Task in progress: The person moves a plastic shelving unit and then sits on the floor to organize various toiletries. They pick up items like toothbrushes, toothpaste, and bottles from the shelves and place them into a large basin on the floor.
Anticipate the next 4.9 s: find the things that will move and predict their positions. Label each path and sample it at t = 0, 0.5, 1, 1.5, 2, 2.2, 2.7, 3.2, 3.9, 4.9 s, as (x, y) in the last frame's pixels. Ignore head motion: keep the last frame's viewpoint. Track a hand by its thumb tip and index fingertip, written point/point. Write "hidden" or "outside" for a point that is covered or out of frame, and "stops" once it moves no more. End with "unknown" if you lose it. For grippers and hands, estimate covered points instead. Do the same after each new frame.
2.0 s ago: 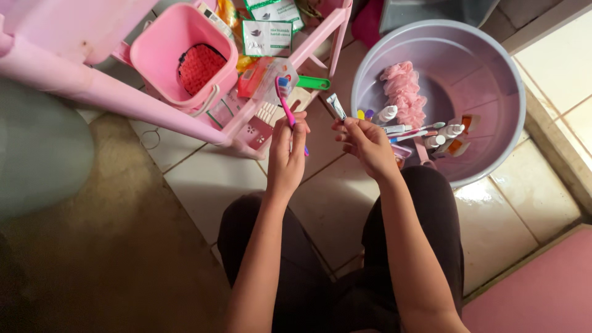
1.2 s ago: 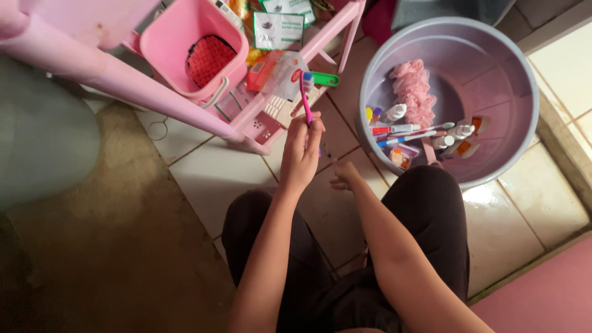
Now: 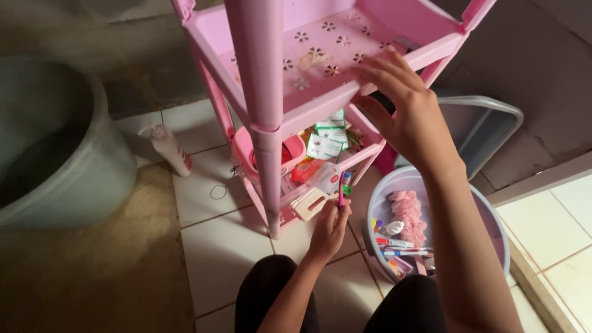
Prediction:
pink toothbrush: (341, 197) (327, 206) (311, 210) (319, 227) (341, 212) (356, 221) (354, 212) (338, 201) (317, 199) (325, 202)
small pink bucket with red scrubber: (282, 153) (282, 153) (284, 145) (391, 170) (354, 246) (320, 246) (348, 222) stops
clear and orange refill pouch: (314, 175) (314, 175) (314, 175) (314, 175) (314, 175) (314, 175) (314, 175) (314, 175) (370, 195) (347, 245)
left hand: (345, 207)/(348, 204) (334, 209)/(338, 206) (320, 210)/(326, 210) (333, 224)/(338, 224) (348, 219)/(348, 222) (361, 229)/(356, 228) (359, 221)/(353, 221) (347, 206)/(348, 205) (326, 203)/(331, 201) (334, 207)/(340, 208)
right hand: (355, 105)/(355, 70) (328, 146)/(333, 131) (306, 145)/(304, 147) (443, 172)/(431, 169) (365, 263)/(366, 255) (333, 266)/(335, 258) (360, 230)/(357, 226) (355, 169)/(356, 157) (386, 198)/(404, 161) (353, 249)/(353, 244)

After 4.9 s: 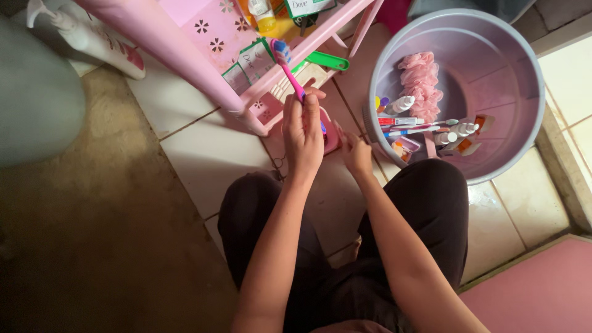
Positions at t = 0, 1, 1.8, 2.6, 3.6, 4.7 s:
pink toothbrush: (300, 91) (295, 87) (274, 94) (337, 95) (336, 96) (305, 95)
small white tube with amber cap: (262, 14) (262, 14) outside (364, 141) (355, 139) (355, 139)
left hand: (312, 97)/(321, 97) (306, 95)/(317, 92) (288, 100)/(300, 96) (345, 108)/(348, 109) (345, 109)/(348, 111) (316, 107)/(325, 106)
right hand: (346, 139)/(346, 132) (343, 61)/(349, 45) (254, 25)/(253, 17) (358, 157)/(358, 149) (344, 169)/(351, 155) (356, 66)/(358, 68)

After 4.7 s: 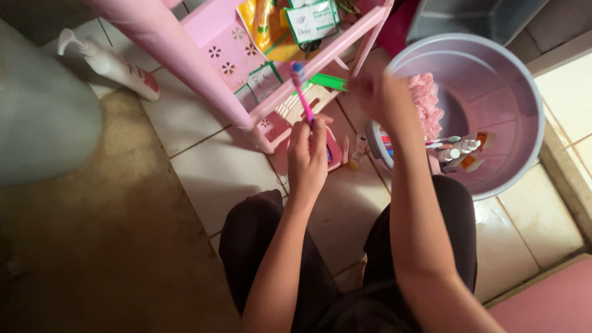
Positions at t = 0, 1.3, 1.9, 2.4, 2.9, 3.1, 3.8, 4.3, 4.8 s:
pink toothbrush: (308, 111) (291, 93) (265, 126) (263, 68) (250, 36) (253, 30) (277, 29) (275, 45) (278, 44)
white and green Dove sachet: (312, 21) (316, 97) (284, 105) (288, 67) (282, 46) (285, 46) (301, 52) (299, 65) (307, 70)
white and green Dove sachet: (265, 81) (265, 81) (265, 81) hidden hidden hidden hidden (296, 17) (299, 31)
white and green Dove sachet: (247, 96) (247, 96) hidden hidden hidden hidden (236, 78) (340, 20) (341, 38)
left hand: (319, 121)/(327, 120) (316, 103)/(307, 104) (281, 117)/(271, 107) (288, 67)/(281, 66) (284, 40)/(273, 34) (287, 38)/(277, 27) (306, 45)/(295, 42) (301, 61)/(293, 56) (300, 63)/(308, 67)
right hand: (355, 85)/(357, 87) (325, 114)/(316, 89) (272, 82)/(260, 55) (257, 66)/(251, 40) (257, 63)/(252, 40) (256, 60)/(251, 39) (261, 55)/(257, 38) (344, 23)/(339, 19) (336, 49)/(330, 42)

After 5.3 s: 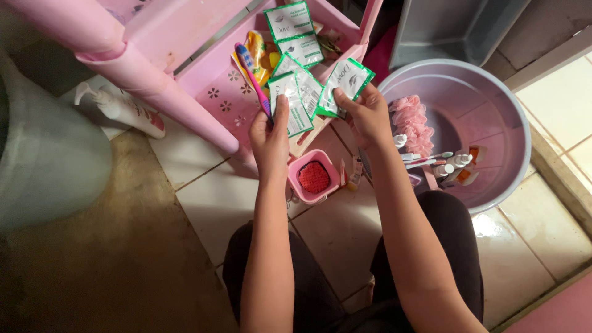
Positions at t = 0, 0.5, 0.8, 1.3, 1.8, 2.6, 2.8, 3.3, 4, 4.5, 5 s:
pink toothbrush: (259, 91) (259, 93) (253, 92) (238, 98) (242, 95) (282, 92) (295, 89) (325, 87) (352, 97) (359, 89) (364, 86)
white and green Dove sachet: (290, 104) (289, 106) (284, 105) (266, 102) (278, 104) (311, 110) (322, 109) (372, 88) hidden hidden hidden
white and green Dove sachet: (301, 80) (303, 84) (300, 83) (273, 77) (304, 82) (338, 106) (342, 116) (381, 84) hidden hidden hidden
white and green Dove sachet: (345, 87) (343, 99) (341, 88) (233, 79) (243, 118) stops
left hand: (280, 99)/(290, 110) (280, 100)/(289, 111) (276, 99)/(284, 110) (261, 101)/(261, 92) (268, 101)/(275, 101) (314, 102)/(307, 94) (331, 104)/(317, 100) (340, 112)/(320, 90) (356, 118)/(344, 97) (368, 115)/(356, 86) (373, 108)/(359, 81)
right hand: (339, 90)/(339, 78) (343, 89)/(337, 80) (340, 96)/(357, 63) (284, 60)/(275, 71) (315, 87)/(308, 79) (333, 101)/(324, 94) (352, 105)/(334, 97) (381, 95)/(396, 80) (370, 30)/(377, 27) outside (371, 14)/(367, 13)

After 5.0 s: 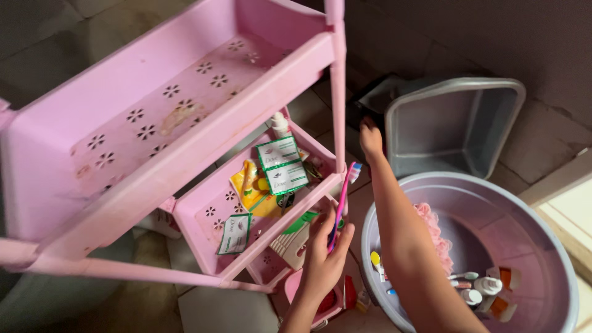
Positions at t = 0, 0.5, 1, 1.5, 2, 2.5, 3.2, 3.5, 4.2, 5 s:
pink toothbrush: (341, 207) (320, 205) (247, 218) (236, 246) (224, 245) (208, 246) (232, 248) (235, 253) (260, 260) (281, 255)
strip of joined Dove sachets: (282, 165) (282, 165) (282, 165) (279, 158) (263, 190) (225, 222) (225, 223) (238, 216) (366, 270) (474, 224)
left hand: (351, 231)/(337, 202) (332, 228)/(319, 206) (259, 240)/(262, 230) (247, 260)/(252, 256) (244, 256)/(246, 246) (234, 259)/(233, 253) (256, 260)/(250, 249) (254, 271)/(244, 243) (277, 276)/(272, 253) (295, 278)/(292, 266)
right hand: (363, 123)/(359, 122) (361, 224)/(362, 214) (313, 196)/(310, 179) (275, 178)/(275, 169) (290, 198)/(294, 179) (249, 210)/(247, 200) (243, 212)/(242, 196) (250, 222)/(254, 209) (369, 273)/(370, 270) (480, 226)/(485, 217)

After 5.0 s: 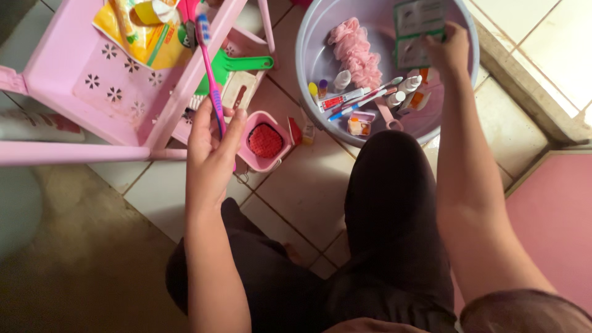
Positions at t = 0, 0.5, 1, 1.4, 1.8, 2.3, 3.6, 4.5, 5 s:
pink toothbrush: (215, 93) (206, 85) (142, 86) (137, 84) (154, 93) (178, 92) (183, 82) (172, 88) (174, 87)
strip of joined Dove sachets: (419, 33) (390, 59) stops
tube with bright yellow cap: (155, 10) (155, 10) outside outside (279, 70) (314, 104) (323, 75) hidden hidden
left hand: (240, 115)/(232, 105) (237, 107)/(224, 92) (175, 96)/(177, 96) (169, 96)/(163, 82) (184, 103)/(179, 92) (206, 104)/(189, 82) (218, 101)/(196, 80) (203, 98)/(199, 91) (205, 108)/(184, 87)
right hand: (423, 36)/(429, 25) (332, 16)/(329, 3) (183, 28)/outside (167, 28)/outside (315, 78)/(306, 35) (348, 106)/(339, 85) (324, 75)/(321, 60) (211, 5)/(206, 3) (212, 41)/(199, 24)

